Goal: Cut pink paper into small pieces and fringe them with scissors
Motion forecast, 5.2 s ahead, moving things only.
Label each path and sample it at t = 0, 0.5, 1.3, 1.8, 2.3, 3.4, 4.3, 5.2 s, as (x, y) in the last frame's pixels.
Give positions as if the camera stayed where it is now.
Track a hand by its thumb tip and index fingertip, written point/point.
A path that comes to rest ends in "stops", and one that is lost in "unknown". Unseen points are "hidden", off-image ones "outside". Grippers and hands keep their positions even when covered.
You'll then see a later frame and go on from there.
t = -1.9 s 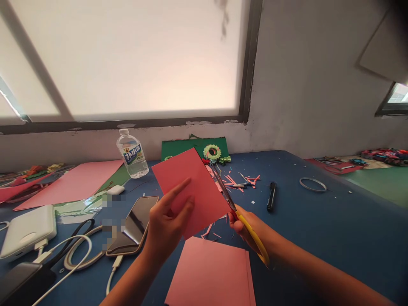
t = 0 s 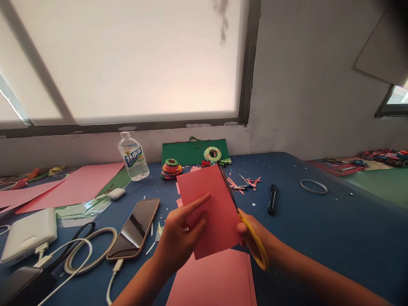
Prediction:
red and yellow scissors: (240, 214) (240, 213) (242, 217) (238, 213) (238, 211) (234, 214) (233, 222) (234, 220)
pink paper sheet: (210, 210) (209, 210) (207, 206) (205, 206) (206, 210) (173, 188) (164, 185) (165, 185)
left hand: (207, 214)/(208, 195) (206, 216)/(209, 196) (205, 216)/(207, 195) (202, 210)/(204, 194) (204, 213)/(209, 199) (179, 192)/(166, 175) (171, 189)/(156, 172) (172, 189)/(159, 172)
right hand: (237, 225)/(230, 229) (233, 218)/(233, 227) (227, 218)/(233, 227) (228, 218)/(232, 227) (228, 216)/(233, 225) (227, 226)/(231, 228) (224, 235)/(230, 233) (224, 227)/(232, 233)

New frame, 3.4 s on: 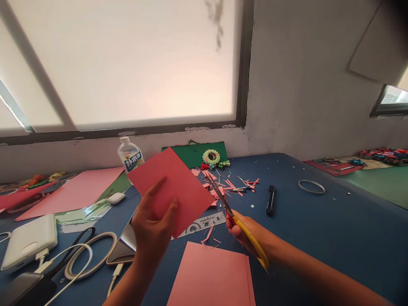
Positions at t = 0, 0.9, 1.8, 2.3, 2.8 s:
red and yellow scissors: (232, 216) (231, 224) (232, 221) (237, 206) (237, 204)
pink paper sheet: (171, 191) (163, 188) (163, 188) (232, 246) (232, 246)
left hand: (177, 195)/(164, 179) (170, 193)/(155, 176) (170, 192)/(158, 176) (199, 222)/(197, 195) (152, 221)/(138, 201)
right hand: (226, 228)/(229, 230) (222, 236)/(229, 235) (223, 229)/(231, 235) (230, 209)/(231, 217) (230, 209)/(233, 217)

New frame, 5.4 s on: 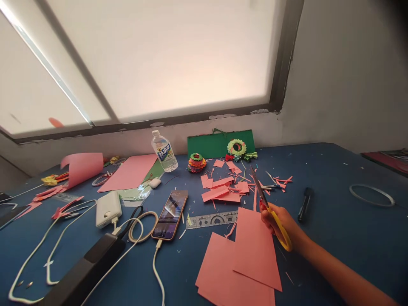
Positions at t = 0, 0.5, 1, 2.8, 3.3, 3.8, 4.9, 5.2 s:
red and yellow scissors: (267, 207) (273, 203) (272, 194) (271, 198) (273, 196) (273, 195) (267, 193) (272, 185)
stencil ruler: (212, 220) (212, 220) (212, 220) (212, 220) (212, 220) (212, 220) (212, 220) (227, 217)
right hand: (260, 210)/(262, 217) (263, 204)/(266, 212) (272, 197)/(277, 196) (273, 203)/(277, 198) (272, 204)/(278, 199) (277, 202)/(279, 198) (273, 198)/(272, 187) (271, 192)/(274, 181)

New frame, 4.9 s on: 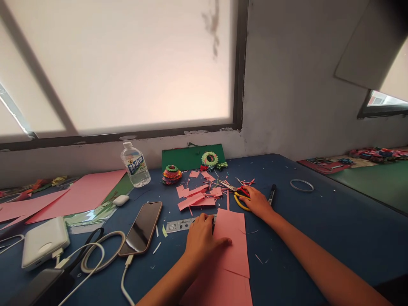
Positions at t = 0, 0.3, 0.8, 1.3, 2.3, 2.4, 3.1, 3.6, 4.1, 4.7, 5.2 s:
red and yellow scissors: (237, 193) (239, 184) (242, 189) (234, 199) (243, 213) (242, 214) (235, 215) (235, 219) (232, 217) (234, 219) (235, 222)
pink paper sheet: (231, 241) (231, 235) (200, 195) (183, 186) (199, 201) (195, 203) (186, 204) (184, 210) (192, 215) (189, 214) (187, 219)
stencil ruler: (186, 224) (204, 213) (216, 220) stops
left hand: (230, 240)/(217, 218) (225, 230)/(222, 225) (195, 193)/(198, 194) (178, 185)/(181, 185) (194, 199)/(196, 197) (191, 199)/(192, 197) (181, 198)/(187, 196) (182, 202)/(186, 203) (191, 206)/(192, 211) (188, 205)/(194, 208) (186, 208)/(191, 211)
right hand: (241, 196)/(241, 187) (239, 190)/(241, 182) (236, 195)/(241, 192) (231, 208)/(235, 200) (271, 206)/(249, 231) (270, 207)/(249, 234) (251, 204)/(238, 234) (254, 208)/(238, 239) (256, 209)/(234, 237) (249, 211)/(235, 236) (253, 205)/(240, 244)

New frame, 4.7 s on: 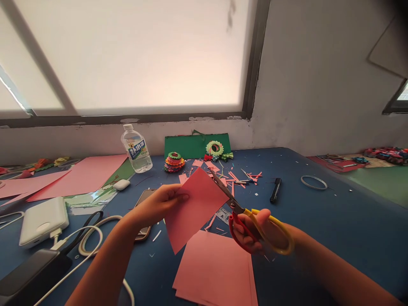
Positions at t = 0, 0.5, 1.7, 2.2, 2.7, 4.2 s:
red and yellow scissors: (243, 214) (245, 218) (276, 180) (249, 192) (248, 192) (251, 193)
pink paper sheet: (194, 207) (191, 213) (190, 210) (182, 234) stops
pink paper sheet: (214, 269) (214, 269) (214, 269) (213, 268) (205, 226) (212, 187)
left hand: (192, 196)/(197, 199) (189, 198)/(195, 202) (189, 201)/(191, 203) (218, 269)/(215, 235) (197, 211)/(193, 217) (206, 190)/(206, 185)
right hand: (263, 208)/(242, 233) (268, 202)/(249, 243) (295, 175)/(266, 194) (255, 185)/(243, 203) (253, 187)/(243, 203) (245, 194)/(246, 187)

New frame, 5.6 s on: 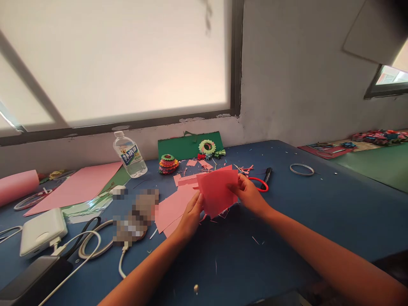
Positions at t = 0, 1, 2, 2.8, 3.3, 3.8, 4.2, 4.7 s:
pink paper sheet: (218, 191) (210, 199) (213, 204) (225, 215) (240, 239) (241, 245) stops
left hand: (206, 194)/(213, 191) (213, 201)/(214, 189) (214, 204)/(218, 200) (217, 203)/(219, 199) (220, 228)/(231, 229) (220, 236)/(231, 241) (217, 236)/(231, 245) (221, 242)/(234, 244)
right hand: (228, 185)/(231, 182) (221, 197)/(217, 189) (225, 194)/(217, 189) (227, 197)/(220, 191) (249, 221)/(237, 226) (256, 228)/(241, 234) (256, 230)/(242, 237) (257, 232)/(243, 237)

